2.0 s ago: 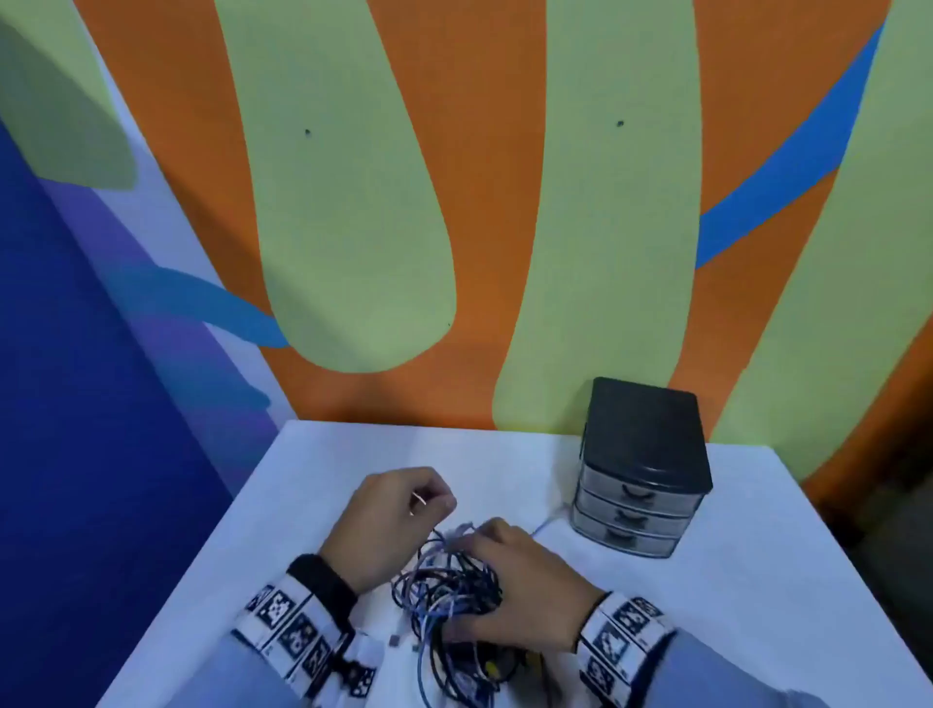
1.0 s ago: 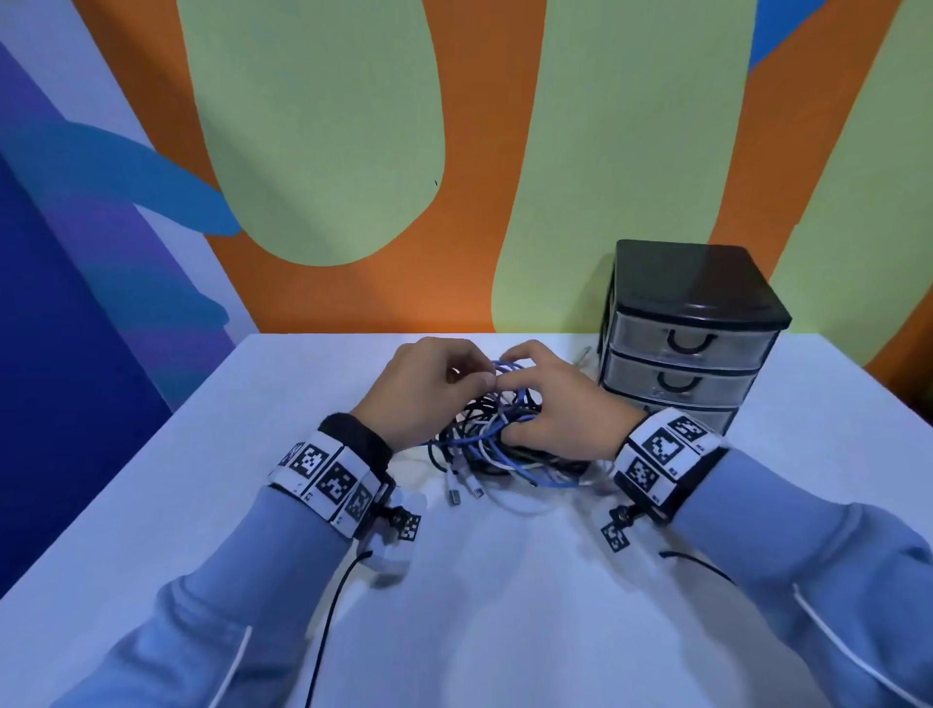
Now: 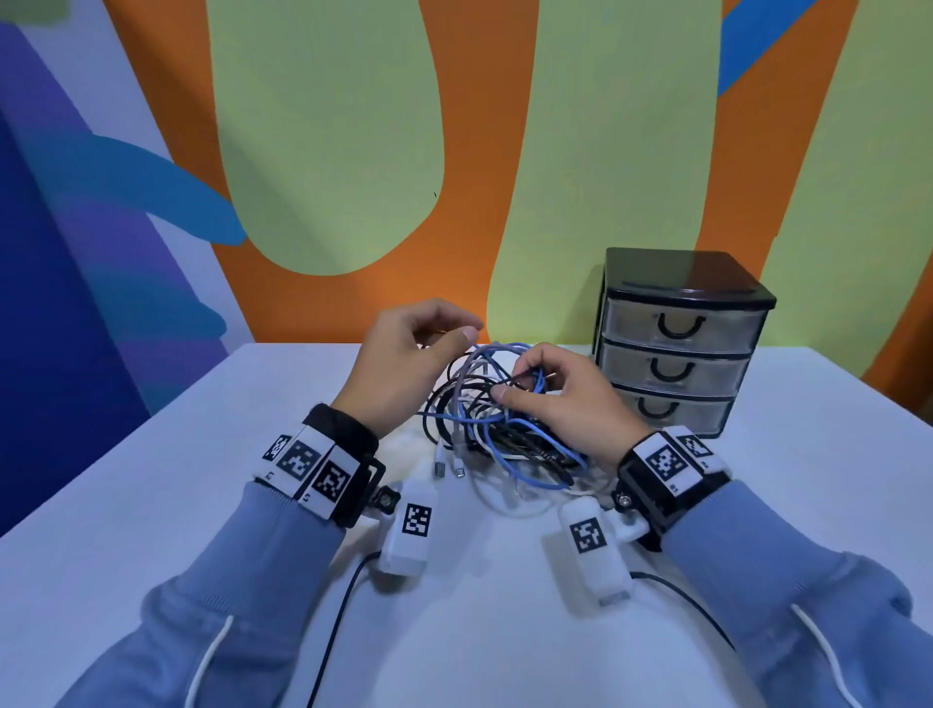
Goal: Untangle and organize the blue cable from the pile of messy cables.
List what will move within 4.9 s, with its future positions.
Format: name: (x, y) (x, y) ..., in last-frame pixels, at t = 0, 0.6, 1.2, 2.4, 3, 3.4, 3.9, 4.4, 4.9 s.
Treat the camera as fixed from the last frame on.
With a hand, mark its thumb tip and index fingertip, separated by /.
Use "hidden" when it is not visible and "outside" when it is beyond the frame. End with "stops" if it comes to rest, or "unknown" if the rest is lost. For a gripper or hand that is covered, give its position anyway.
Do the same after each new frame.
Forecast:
tangled bundle of cables: (499, 420) (525, 391) (512, 421) (489, 444) (484, 416) (488, 425) (485, 437) (478, 437) (486, 453)
blue ethernet cable: (503, 420) (515, 377) (501, 414) (489, 409) (492, 361) (502, 368) (498, 379) (482, 365) (511, 393)
left hand: (469, 331)/(475, 328) (454, 319)/(456, 316) (484, 363)/(465, 365) (482, 348)/(474, 347) (412, 294)/(411, 300) (486, 347)/(492, 307) (483, 325)/(475, 347) (415, 266)/(420, 294) (519, 361)/(519, 335)
right hand: (493, 391)/(515, 383) (549, 326)/(581, 371) (536, 385)/(521, 348) (502, 368)/(497, 376) (526, 350)/(525, 358) (513, 353)/(507, 356) (517, 342)/(512, 347) (508, 346)/(514, 387) (509, 342)/(499, 368)

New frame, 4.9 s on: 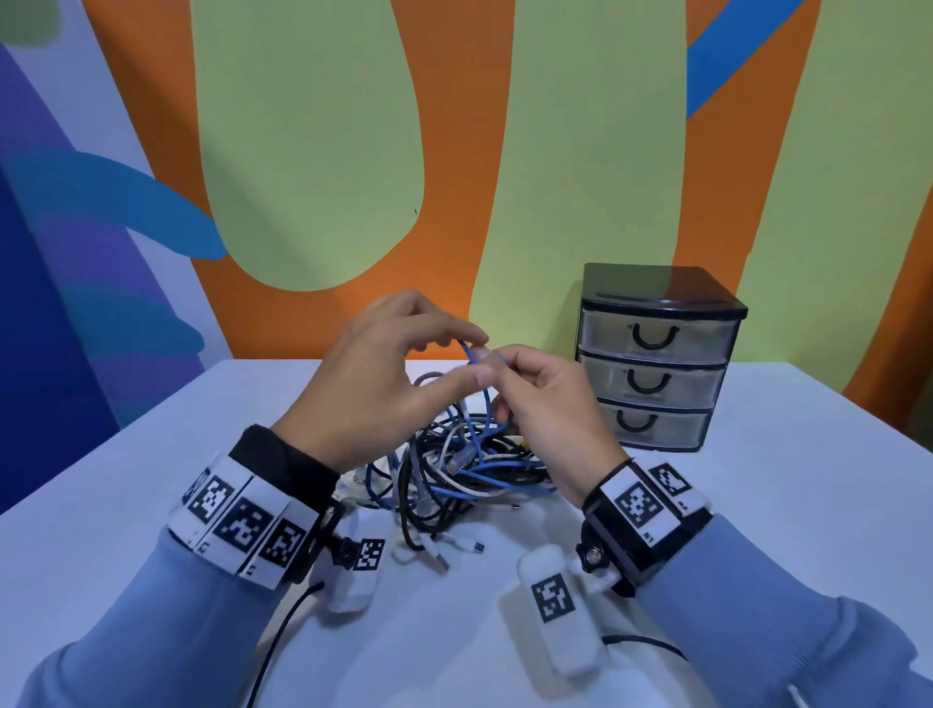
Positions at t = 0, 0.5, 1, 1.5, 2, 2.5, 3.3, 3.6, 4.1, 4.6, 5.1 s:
tangled bundle of cables: (455, 464) (435, 456) (453, 457) (436, 483) (454, 485) (469, 517) (506, 438) (516, 434) (530, 418) (494, 388) (473, 386)
blue ethernet cable: (481, 401) (372, 351) (327, 366) (339, 376) (321, 385) (353, 405) (383, 422) (440, 450) (515, 432) (474, 350) (457, 344)
left hand: (487, 367)/(489, 342) (401, 264)/(381, 283) (232, 211)/(267, 283) (335, 264)/(365, 265) (333, 282)/(322, 256) (380, 288)/(381, 274) (390, 320)/(400, 320) (418, 350)/(417, 335) (493, 480)/(477, 474) (443, 334)/(444, 361) (413, 329)/(429, 347)
right hand: (480, 350)/(470, 377) (468, 368)/(445, 393) (482, 360)/(485, 389) (368, 424)/(383, 414) (420, 420)/(430, 423) (372, 483)/(414, 494) (536, 300)/(536, 353) (567, 300)/(555, 348) (605, 302)/(591, 347) (512, 305)/(521, 346) (497, 362)/(470, 341)

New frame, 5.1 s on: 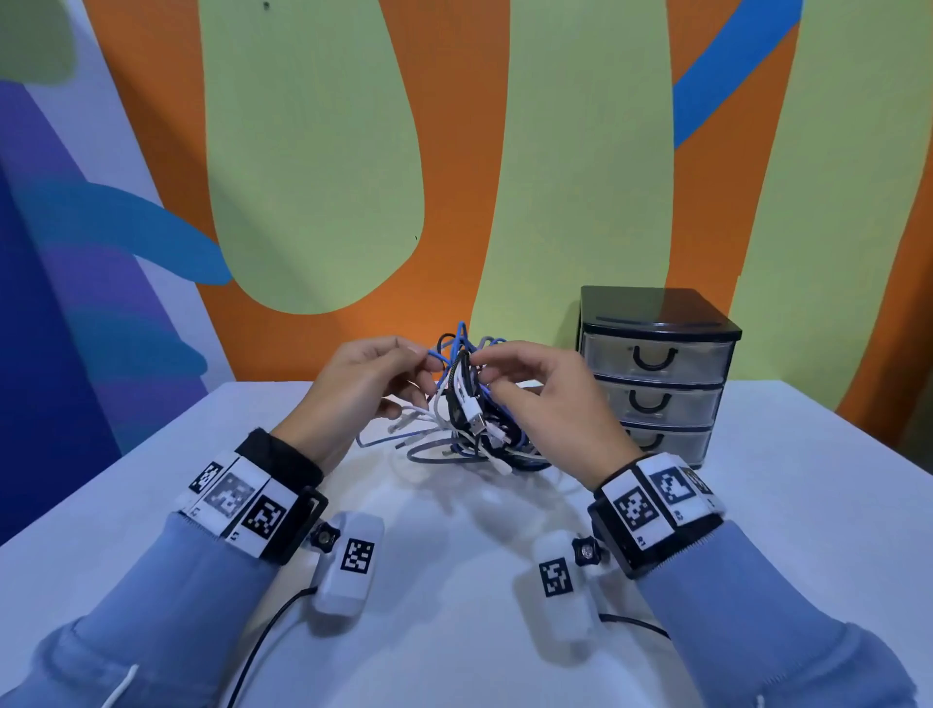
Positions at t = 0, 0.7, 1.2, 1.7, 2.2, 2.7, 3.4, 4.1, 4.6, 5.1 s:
tangled bundle of cables: (474, 409) (468, 419) (468, 416) (462, 417) (461, 423) (443, 411) (453, 415) (439, 393) (457, 420) (454, 420)
blue ethernet cable: (458, 368) (458, 376) (458, 378) (461, 366) (468, 343) (383, 315) (405, 362) (412, 365) (391, 322) (382, 316)
left hand: (416, 354)/(431, 371) (448, 398)/(458, 395) (449, 360)/(450, 378) (419, 380)/(422, 375) (419, 373)/(418, 387) (216, 237)/(248, 231) (469, 393)/(451, 421) (350, 362)/(335, 385) (275, 249)/(310, 275) (244, 228)/(233, 242)
right hand: (497, 385)/(471, 366) (470, 424)/(462, 345) (467, 409)/(470, 396) (501, 364)/(477, 338) (520, 329)/(504, 321) (500, 419)/(498, 415) (466, 389)/(452, 414) (529, 359)/(517, 379) (509, 406)/(458, 381) (497, 389)/(496, 409)

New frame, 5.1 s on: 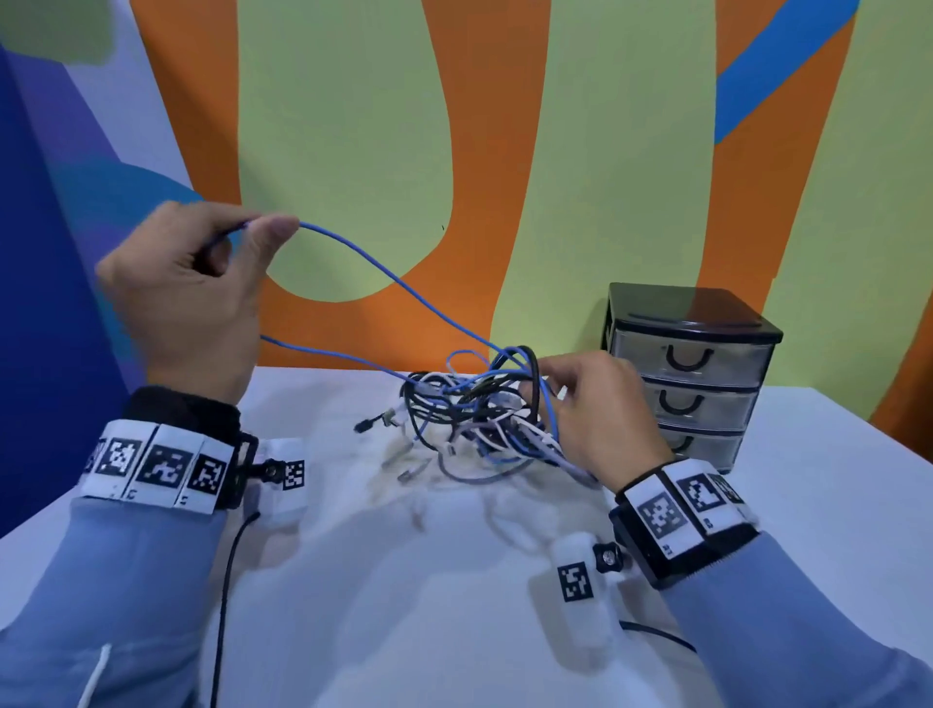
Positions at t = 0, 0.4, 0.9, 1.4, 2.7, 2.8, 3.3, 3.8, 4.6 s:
tangled bundle of cables: (481, 413) (486, 408) (485, 413) (491, 420) (493, 435) (492, 434) (495, 445) (496, 444) (477, 437)
blue ethernet cable: (415, 304) (421, 314) (437, 353) (424, 343) (464, 463) (463, 462) (470, 470) (474, 462) (499, 300)
left hand: (285, 208)/(271, 224) (311, 238)/(300, 248) (403, 389)/(406, 375) (393, 351)/(363, 399) (445, 410)/(438, 429) (451, 409)/(441, 428) (469, 413)/(458, 428) (459, 418)/(443, 389) (455, 416)/(441, 388)
right hand: (525, 383)/(524, 404) (532, 372)/(507, 368) (524, 381)/(501, 370) (536, 392)/(532, 382) (534, 419)/(495, 384) (539, 419)/(495, 386) (492, 424)/(491, 388) (497, 427)/(489, 392) (608, 299)/(606, 305)

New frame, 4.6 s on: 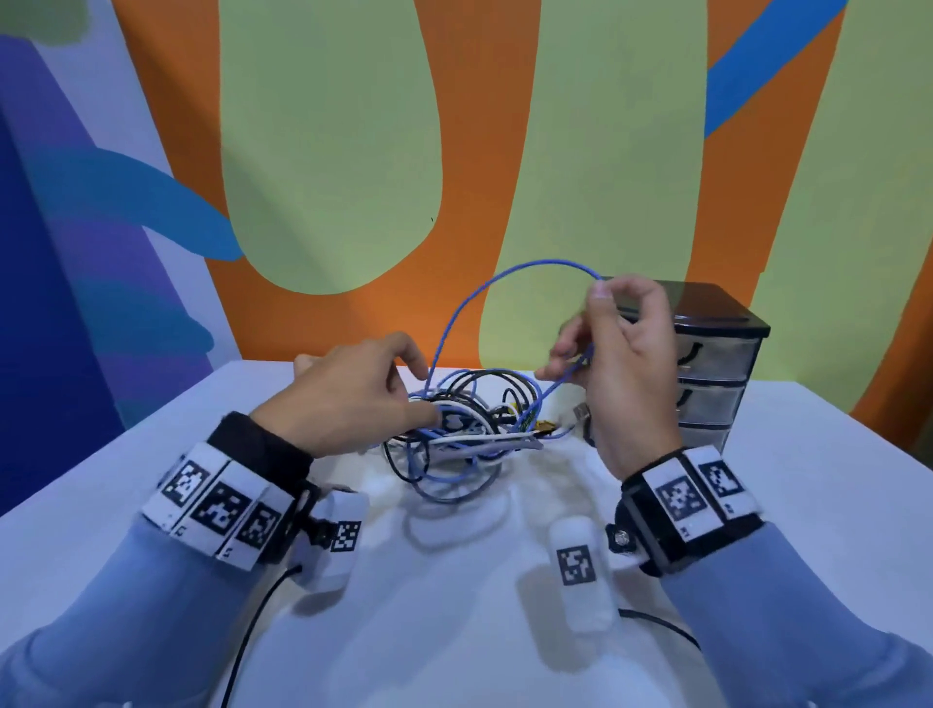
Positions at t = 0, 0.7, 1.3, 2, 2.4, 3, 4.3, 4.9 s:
tangled bundle of cables: (466, 431) (473, 438) (485, 423) (482, 421) (474, 420) (478, 426) (410, 446) (423, 440)
blue ethernet cable: (488, 292) (384, 371) (424, 294) (473, 417) (467, 482) (463, 455) (316, 394) (347, 439)
left hand: (443, 409)/(430, 382) (397, 250)/(418, 252) (311, 231)/(309, 243) (442, 380)/(435, 382) (453, 363)/(432, 373) (458, 392)/(462, 384) (321, 195)/(349, 183) (472, 309)/(498, 320)
right hand: (598, 291)/(596, 298) (431, 411)/(447, 383) (477, 364)/(512, 338) (498, 361)/(502, 348) (475, 422)/(469, 323) (483, 373)/(502, 347) (451, 359)/(390, 363) (461, 366)/(485, 358)

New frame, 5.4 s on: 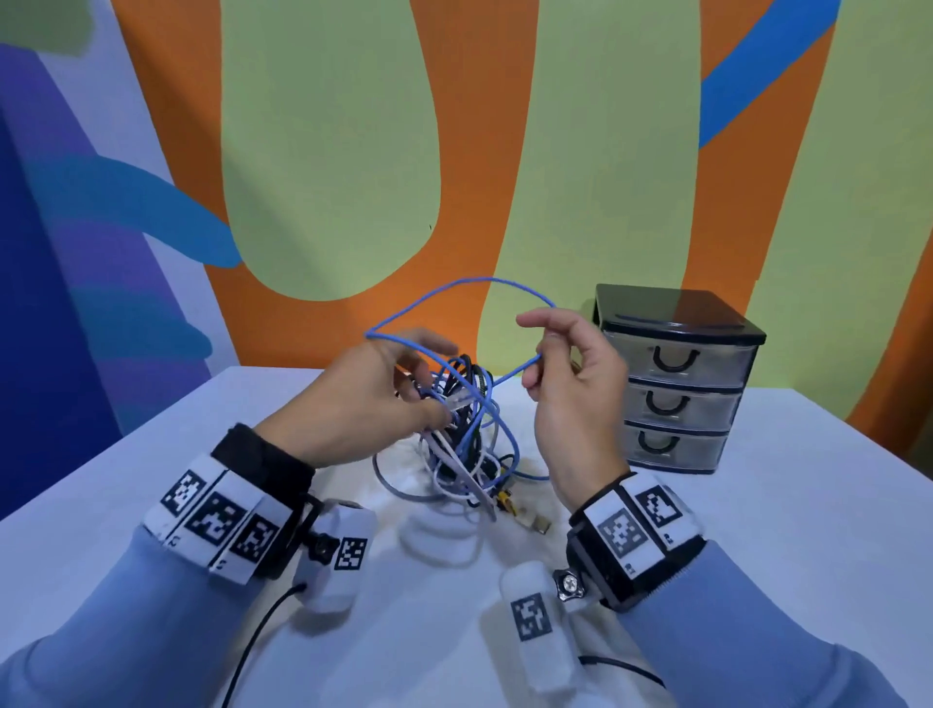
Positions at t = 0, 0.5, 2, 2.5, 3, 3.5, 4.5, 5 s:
tangled bundle of cables: (459, 431) (463, 442) (429, 422) (442, 417) (453, 404) (474, 377) (480, 442) (448, 428)
blue ethernet cable: (459, 350) (450, 369) (443, 382) (460, 391) (471, 385) (474, 377) (460, 310) (370, 310)
left hand: (450, 417)/(465, 347) (458, 408)/(456, 388) (409, 363)/(418, 332) (380, 407)/(377, 425) (421, 441)/(405, 443) (424, 343)/(422, 351) (476, 348)/(461, 279) (195, 232)/(210, 241)
right hand: (557, 333)/(521, 327) (525, 388)/(482, 382) (472, 417)/(474, 430) (514, 443)/(499, 463) (491, 439)/(494, 422) (529, 334)/(484, 318) (483, 342)/(474, 356) (462, 385)/(463, 409)

